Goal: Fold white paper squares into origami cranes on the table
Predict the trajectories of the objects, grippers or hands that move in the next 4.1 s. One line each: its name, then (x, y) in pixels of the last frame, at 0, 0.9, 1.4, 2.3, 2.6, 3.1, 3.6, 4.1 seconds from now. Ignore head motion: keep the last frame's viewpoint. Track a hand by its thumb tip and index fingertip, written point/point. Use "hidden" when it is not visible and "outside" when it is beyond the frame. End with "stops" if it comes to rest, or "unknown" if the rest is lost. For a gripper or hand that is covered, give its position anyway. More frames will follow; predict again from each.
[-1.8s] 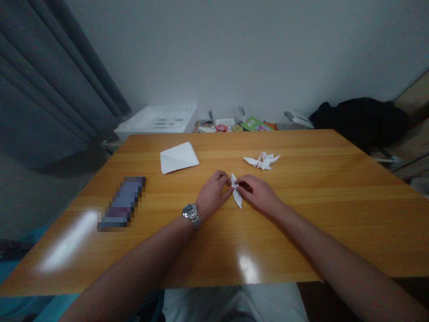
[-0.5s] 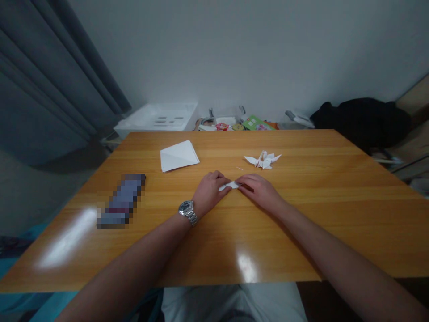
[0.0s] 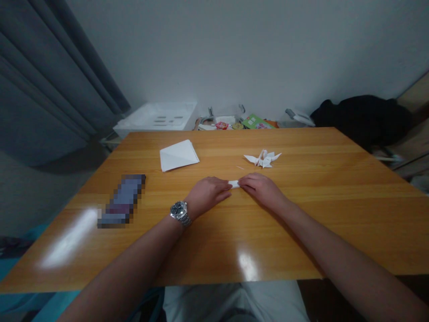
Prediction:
right hand: (241, 186)/(237, 186) (243, 187)/(236, 187) (243, 189)/(236, 187) (234, 199)/(234, 181) (235, 206)/(234, 182) (235, 201)/(234, 182) (234, 204)/(232, 183) (238, 193)/(232, 186)

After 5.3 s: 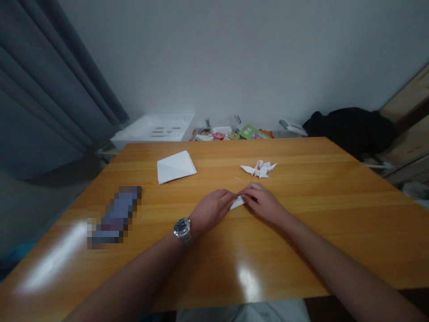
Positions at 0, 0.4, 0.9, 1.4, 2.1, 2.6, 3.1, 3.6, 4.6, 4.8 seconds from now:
partially folded white paper crane: (237, 202) (235, 204) (236, 205) (236, 206) (235, 203) (233, 195) stops
right hand: (242, 196)/(237, 198) (241, 197)/(234, 193) (241, 204)/(234, 203) (241, 208)/(236, 207) (239, 207)/(234, 205) (237, 202)/(237, 203) (236, 201)/(240, 204) (237, 200)/(234, 196) (237, 199)/(234, 198) (239, 202)/(234, 199)

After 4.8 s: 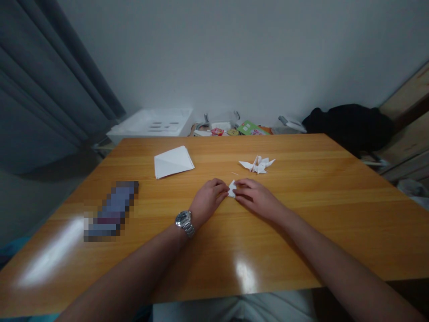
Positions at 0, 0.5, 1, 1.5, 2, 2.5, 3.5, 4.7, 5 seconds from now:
left hand: (228, 193)/(229, 192) (228, 197)/(228, 193) (229, 205)/(227, 198) (230, 211)/(228, 198) (226, 209)/(230, 199) (226, 206)/(229, 200) (226, 196)/(227, 198) stops
right hand: (237, 198)/(232, 195) (236, 200)/(231, 195) (234, 211)/(229, 190) (233, 211)/(228, 190) (233, 210)/(227, 189) (234, 207)/(228, 189) (235, 197)/(233, 198) stops

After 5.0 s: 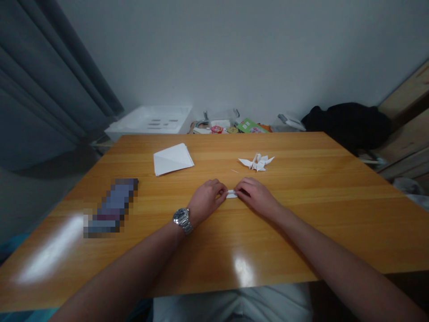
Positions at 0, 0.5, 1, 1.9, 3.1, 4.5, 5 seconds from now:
left hand: (226, 193)/(226, 195) (226, 193)/(225, 196) (227, 194)/(227, 197) (228, 193)/(229, 195) (224, 191)/(230, 194) (230, 204)/(231, 191) (229, 203)/(232, 191)
right hand: (236, 192)/(236, 195) (238, 193)/(238, 194) (238, 193)/(239, 195) (240, 192)/(240, 195) (236, 193)/(235, 193) (236, 197)/(231, 189) (237, 200)/(230, 186)

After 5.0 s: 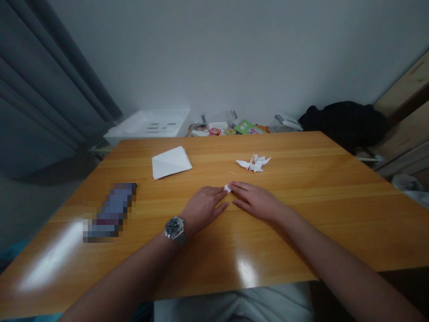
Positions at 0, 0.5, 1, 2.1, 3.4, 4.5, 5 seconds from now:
right hand: (235, 201)/(228, 188) (234, 206)/(227, 188) (232, 205)/(227, 187) (226, 201)/(222, 184) (226, 201)/(222, 184) (230, 199)/(228, 181) (232, 196)/(227, 186)

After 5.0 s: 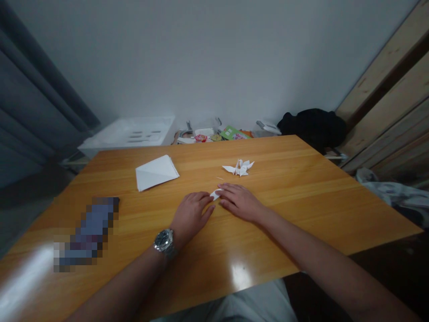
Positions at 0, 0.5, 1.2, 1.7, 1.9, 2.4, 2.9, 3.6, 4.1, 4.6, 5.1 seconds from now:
right hand: (221, 202)/(215, 193) (219, 205)/(213, 199) (219, 200)/(216, 197) (218, 201)/(218, 194) (219, 201)/(217, 192) (219, 202)/(218, 194) (219, 203)/(219, 201) (221, 204)/(219, 203) (219, 207)/(216, 207) stops

